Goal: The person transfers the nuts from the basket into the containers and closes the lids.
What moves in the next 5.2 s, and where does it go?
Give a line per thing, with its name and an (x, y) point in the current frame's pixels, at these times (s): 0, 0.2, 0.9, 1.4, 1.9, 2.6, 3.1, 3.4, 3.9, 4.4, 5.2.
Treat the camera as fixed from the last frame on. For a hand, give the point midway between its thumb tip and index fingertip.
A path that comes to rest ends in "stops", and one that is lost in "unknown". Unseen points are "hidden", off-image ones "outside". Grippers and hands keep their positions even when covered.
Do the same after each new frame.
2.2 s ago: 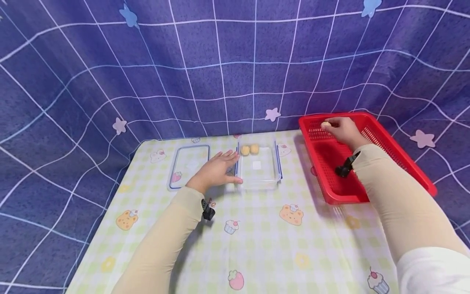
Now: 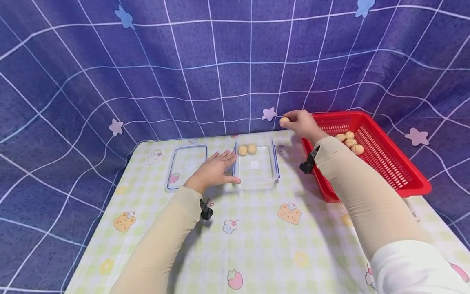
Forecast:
tan walnut: (284, 122) (281, 123) (270, 129) (265, 131) (261, 135) (255, 139) (250, 144) (247, 148) (243, 154) stops
right hand: (278, 120) (274, 123) (263, 129) (258, 132) (254, 135) (248, 139) (243, 144) (240, 149) (236, 155) stops

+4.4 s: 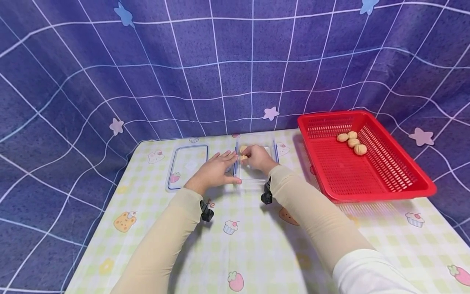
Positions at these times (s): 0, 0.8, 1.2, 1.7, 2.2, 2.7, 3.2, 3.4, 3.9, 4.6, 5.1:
right hand: (236, 159) (237, 157) (236, 156) (238, 153) (257, 130) (287, 113) (319, 108) (327, 108) (347, 116) (352, 134) (347, 145)

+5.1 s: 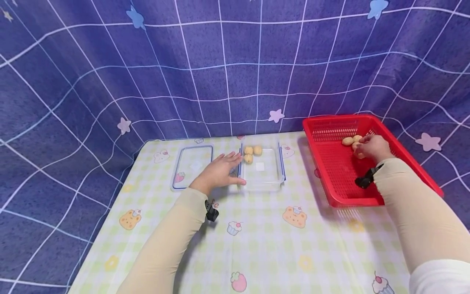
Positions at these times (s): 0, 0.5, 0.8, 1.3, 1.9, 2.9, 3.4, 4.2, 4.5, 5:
tan walnut: (361, 154) (357, 152) (357, 152) (358, 149) (358, 145) (351, 135) (346, 133) (339, 130) (334, 128) (328, 126)
right hand: (353, 148) (350, 153) (350, 153) (351, 149) (352, 144) (344, 135) (339, 133) (331, 129) (326, 128) (320, 126)

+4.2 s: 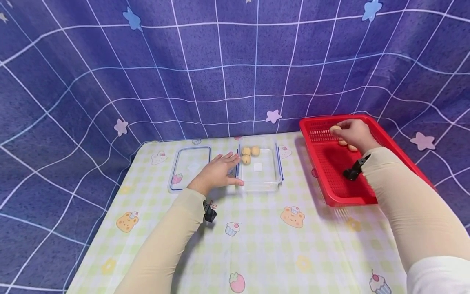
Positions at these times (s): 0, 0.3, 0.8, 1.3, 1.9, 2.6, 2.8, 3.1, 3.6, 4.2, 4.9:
tan walnut: (336, 130) (330, 128) (324, 126) (318, 124) (310, 123) (296, 125) (292, 126) (285, 128) (276, 131) (261, 141) (255, 149)
right hand: (327, 130) (322, 128) (317, 126) (311, 123) (303, 123) (290, 124) (285, 125) (279, 127) (269, 131) (255, 139) (249, 148)

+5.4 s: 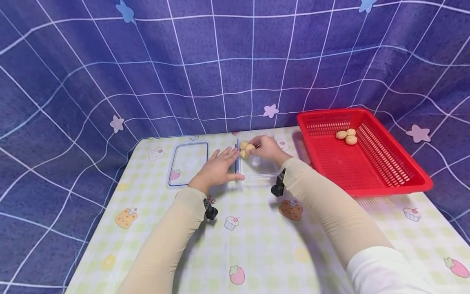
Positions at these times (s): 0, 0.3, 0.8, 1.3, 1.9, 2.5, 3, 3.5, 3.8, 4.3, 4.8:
tan walnut: (250, 148) (248, 149) (247, 152) (246, 157) (245, 160) (246, 160) (245, 160) (246, 165) stops
right hand: (244, 148) (243, 149) (241, 151) (240, 156) (239, 160) (238, 159) (240, 156) (255, 133) (273, 120) (305, 106) (331, 104)

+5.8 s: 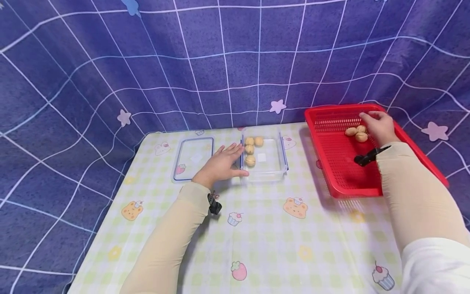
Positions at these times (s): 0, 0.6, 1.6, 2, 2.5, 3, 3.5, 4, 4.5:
tan walnut: (361, 136) (361, 136) (357, 135) (358, 129) (355, 125) (345, 123) (334, 119) (327, 118) (318, 114)
right hand: (357, 113) (353, 123) (351, 136) (351, 130) (346, 126) (337, 122) (326, 119) (320, 117) (310, 114)

